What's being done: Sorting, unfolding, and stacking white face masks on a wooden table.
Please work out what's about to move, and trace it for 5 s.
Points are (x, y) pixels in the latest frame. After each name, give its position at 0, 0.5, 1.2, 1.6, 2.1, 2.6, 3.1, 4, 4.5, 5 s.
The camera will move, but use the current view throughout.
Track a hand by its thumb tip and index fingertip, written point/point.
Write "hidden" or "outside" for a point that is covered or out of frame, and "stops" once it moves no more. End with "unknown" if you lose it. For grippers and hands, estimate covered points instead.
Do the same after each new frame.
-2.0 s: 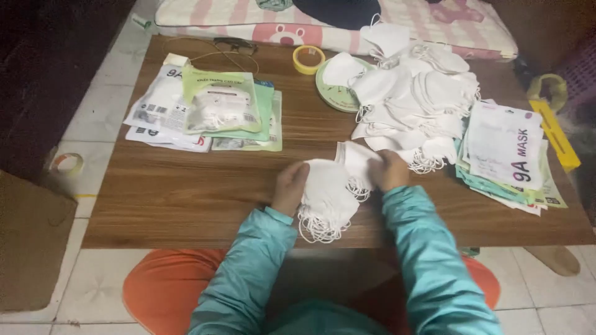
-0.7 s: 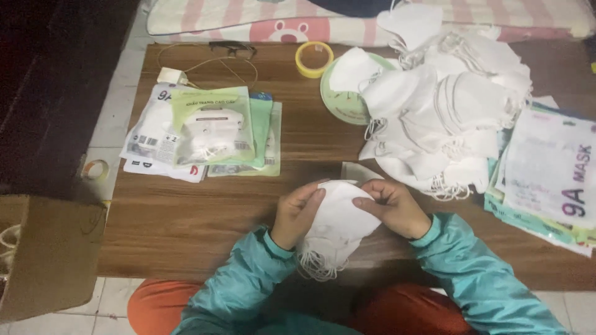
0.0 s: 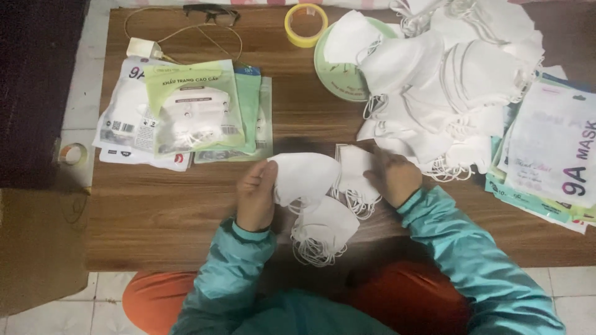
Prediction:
stack of white face masks: (304, 178) (306, 181) (304, 182) (305, 183) (301, 184) (312, 198) (324, 205) (298, 183) (295, 174) (326, 198)
white face mask: hidden hidden (357, 173) (360, 173) (356, 176) (331, 203) (327, 207) hidden hidden hidden
white face mask: hidden hidden hidden hidden hidden hidden hidden (354, 170) (354, 181) (329, 200)
left hand: (270, 164)/(277, 158) (273, 168)/(282, 162) (272, 172)/(279, 166) (273, 174)/(280, 168) (272, 175)/(277, 168) (288, 188)/(289, 180) (300, 196)/(304, 185) (275, 180)/(277, 170) (280, 177)/(280, 165) (307, 190)/(311, 179)
right hand: (367, 174)/(376, 147) (369, 176)/(373, 148) (369, 173)/(371, 160) (366, 175)/(371, 152) (359, 164)/(362, 155) (335, 195)/(335, 191) (331, 197)/(330, 193) (357, 169)/(365, 148) (365, 176)/(362, 170) (335, 192)/(333, 190)

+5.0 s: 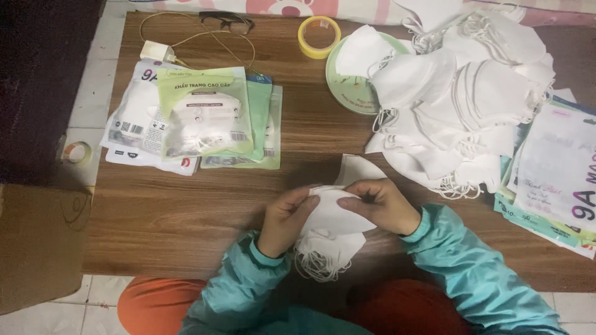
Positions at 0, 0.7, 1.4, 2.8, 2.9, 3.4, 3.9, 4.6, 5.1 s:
stack of white face masks: (333, 210) (291, 180) (304, 197) (328, 220) (331, 221) (332, 221) (328, 224) (306, 201) (307, 198)
bundle of white face masks: (331, 247) (327, 238) (362, 185) (356, 170) stops
white face mask: hidden hidden hidden hidden hidden hidden hidden (366, 183) (375, 201)
left hand: (315, 201)/(319, 190) (266, 187)/(262, 173) (281, 191)/(280, 180) (308, 203)/(317, 193) (313, 209)/(318, 194) (319, 209)/(319, 191) (317, 211)/(319, 193) (290, 195)/(290, 174) (296, 196)/(293, 172)
right hand: (343, 204)/(341, 202) (322, 233)/(318, 194) (366, 176)/(369, 153) (340, 204)/(338, 203) (341, 203)/(339, 201) (339, 202)/(339, 202) (337, 206)/(338, 205) (368, 179)/(376, 162) (378, 181)/(379, 174)

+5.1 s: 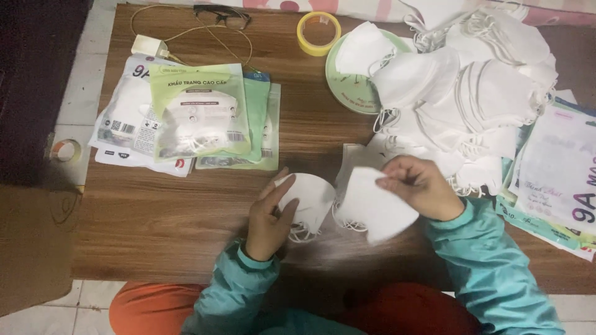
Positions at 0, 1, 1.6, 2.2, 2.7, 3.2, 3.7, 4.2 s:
stack of white face masks: (308, 200) (311, 208) (311, 209) (300, 207) (317, 221) (320, 221) (309, 210) (301, 206)
white face mask: hidden hidden (370, 187) (366, 198) (323, 224) (323, 223) hidden hidden
left hand: (296, 198)/(294, 173) (294, 192)/(299, 182) (294, 193)/(299, 183) (283, 192)/(289, 182) (295, 196)/(307, 196) (304, 200)/(312, 197) (285, 194)/(293, 190) (282, 190)/(289, 184)
right hand: (380, 183)/(381, 176) (373, 184)/(376, 159) (378, 182)/(382, 170) (379, 187)/(383, 177) (334, 212)/(334, 196) (335, 212)/(336, 193) (378, 186)/(381, 168) (383, 190)/(383, 185)

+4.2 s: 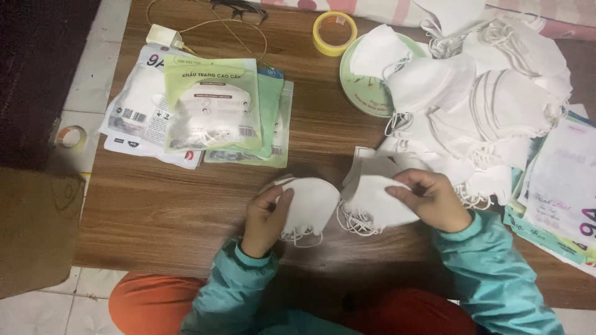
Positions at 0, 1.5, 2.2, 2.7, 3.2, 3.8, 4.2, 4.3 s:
stack of white face masks: (309, 205) (320, 213) (316, 221) (337, 235) (313, 214) stops
white face mask: hidden (373, 192) (357, 247) (342, 238) hidden hidden hidden hidden
white face mask: hidden hidden hidden hidden hidden (380, 192) (387, 208) (380, 221)
left hand: (291, 189)/(297, 183) (299, 193)/(308, 188) (306, 204)/(313, 200) (324, 213)/(330, 210) (283, 195)/(288, 191) (287, 196)/(292, 193) (290, 195)/(294, 191) (295, 193)/(301, 190)
right hand: (391, 193)/(391, 188) (373, 190)/(380, 168) (354, 227)/(354, 220) (339, 220)/(342, 213) (377, 197)/(388, 177) (383, 189)/(397, 173) (396, 192)/(400, 185) (382, 202)/(385, 194)

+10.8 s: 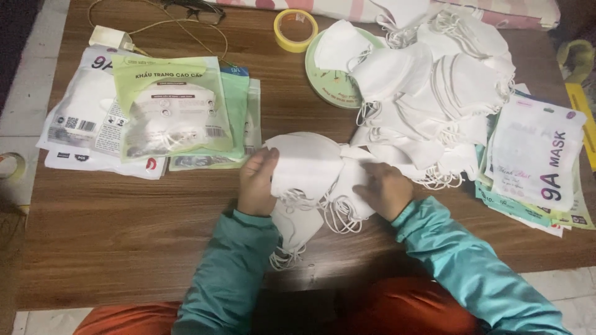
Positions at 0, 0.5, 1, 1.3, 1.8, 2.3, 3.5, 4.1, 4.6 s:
stack of white face masks: (305, 165) (308, 170) (320, 174) (335, 194) (334, 193) (306, 170) (335, 195) (308, 171) (319, 178)
white face mask: hidden (357, 189) (375, 204) (344, 201) (338, 198) hidden hidden hidden hidden
white face mask: hidden hidden hidden hidden hidden hidden hidden (358, 189) (352, 214)
left hand: (271, 150)/(275, 156) (282, 155)/(283, 160) (304, 166)/(307, 163) (317, 180)/(323, 178) (321, 181)/(324, 181) (275, 152)/(277, 166) (320, 181)/(320, 178) (277, 153)/(283, 159) (305, 171)/(306, 166)
right hand: (358, 188)/(365, 165) (359, 190)/(366, 168) (370, 199)/(374, 183) (346, 204)/(352, 193) (343, 194)/(349, 183) (362, 190)/(370, 166) (348, 180)/(350, 173) (358, 186)/(366, 166) (361, 203)/(360, 200)

